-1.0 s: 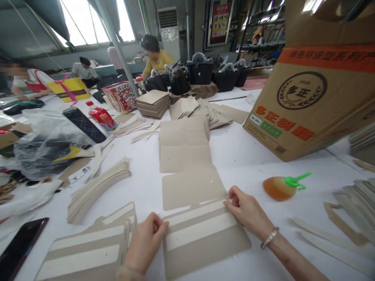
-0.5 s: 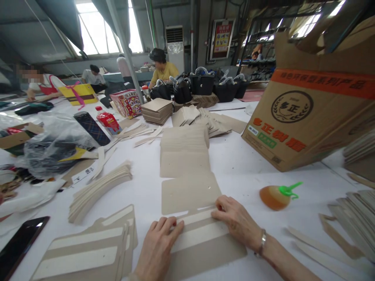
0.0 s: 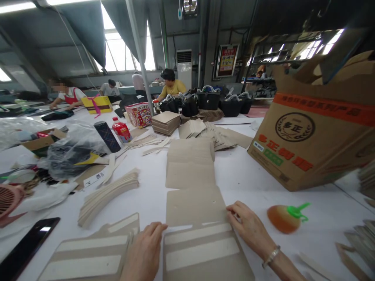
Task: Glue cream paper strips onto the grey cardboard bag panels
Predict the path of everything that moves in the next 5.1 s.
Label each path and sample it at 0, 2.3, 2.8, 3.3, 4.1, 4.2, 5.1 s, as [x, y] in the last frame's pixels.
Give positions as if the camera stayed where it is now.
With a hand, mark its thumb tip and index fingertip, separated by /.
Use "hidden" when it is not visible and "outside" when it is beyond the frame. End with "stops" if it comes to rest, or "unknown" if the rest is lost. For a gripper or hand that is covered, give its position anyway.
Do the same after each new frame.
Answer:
white tissue: [54, 194] [54, 194] [58, 192] [60, 171] [196, 243] [188, 243] [180, 257]
left hand: [156, 239]/[169, 229] outside [47, 204]/[41, 195] [47, 192]/[49, 186] [174, 231]/[184, 232] [179, 233]/[191, 234] [172, 235]/[183, 247]

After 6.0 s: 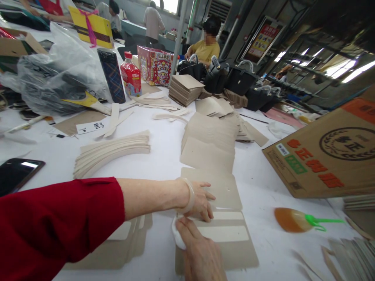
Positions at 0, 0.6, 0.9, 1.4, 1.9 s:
white tissue: [178, 233] [191, 229] [187, 229] [195, 231] [187, 231]
right hand: [193, 254]/[176, 223] [204, 243]/[186, 224] [204, 244]/[187, 225] [207, 243]/[189, 225] [203, 244]/[187, 225]

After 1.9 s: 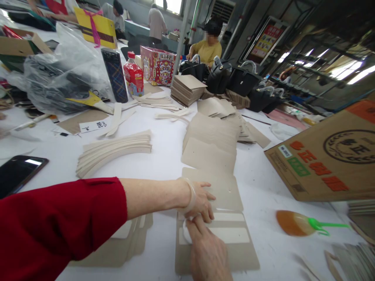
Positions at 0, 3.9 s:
white tissue: [187, 232] [291, 269]
right hand: [203, 245]/[187, 225] outside/[335, 276]

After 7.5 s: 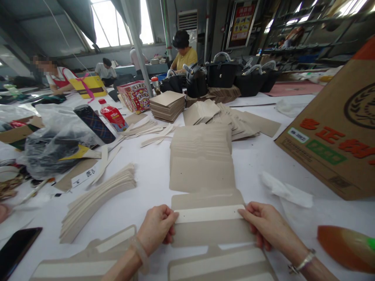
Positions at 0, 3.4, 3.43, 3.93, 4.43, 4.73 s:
narrow cream paper strip: hidden [229, 245] [226, 241] [208, 200] [205, 197] [204, 197]
right hand: [239, 210]/[248, 220] [261, 210]/[260, 221] [260, 212]/[262, 222] [240, 196]/[246, 202] [235, 191]/[244, 203] [233, 191]/[243, 202]

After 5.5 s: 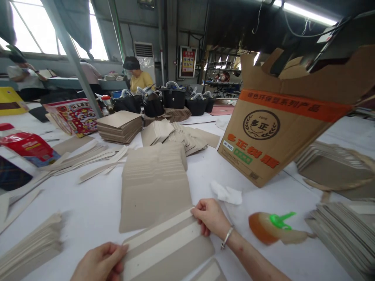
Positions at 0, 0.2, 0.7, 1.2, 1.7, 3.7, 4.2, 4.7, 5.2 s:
grey cardboard bag panel: [208, 273] [208, 273] [208, 273] [208, 273] [208, 273] outside hidden hidden hidden
grey cardboard bag panel: [167, 250] [167, 250] [167, 250] [167, 250] [167, 250] outside hidden hidden hidden
wide cream paper strip: [163, 249] [163, 249] [163, 249] [163, 249] [163, 249] outside hidden hidden hidden
narrow cream paper strip: [159, 229] [160, 228] [161, 228] [162, 229] [162, 229] outside outside stops
plain grey cardboard panel: [155, 204] [155, 204] [155, 204] [155, 204] [155, 204] [155, 204] [155, 204] [155, 204] [155, 211]
right hand: [193, 210]/[196, 215] [193, 211]/[196, 215] [192, 211]/[196, 215] [195, 210]/[187, 200] [190, 227]/[173, 224] outside outside [201, 264]/[199, 227] [165, 208]/[167, 182]

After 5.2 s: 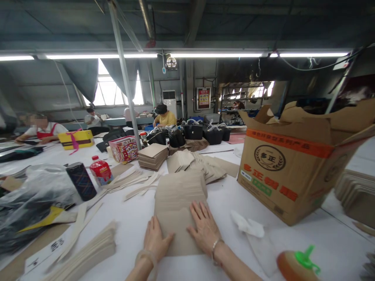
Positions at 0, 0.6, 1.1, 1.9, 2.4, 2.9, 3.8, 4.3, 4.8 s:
amber glue bottle with green nozzle: [296, 267] [296, 267] [296, 267] [296, 267] [296, 267] [296, 267] [296, 266] outside outside
plain grey cardboard panel: [180, 233] outside outside outside outside outside stops
plain grey cardboard panel: [180, 204] [190, 261] outside stops
left hand: [171, 234]/[156, 217] outside outside outside outside outside outside outside outside
right hand: [189, 230]/[190, 206] outside outside outside outside outside [290, 276]/[294, 260] outside outside

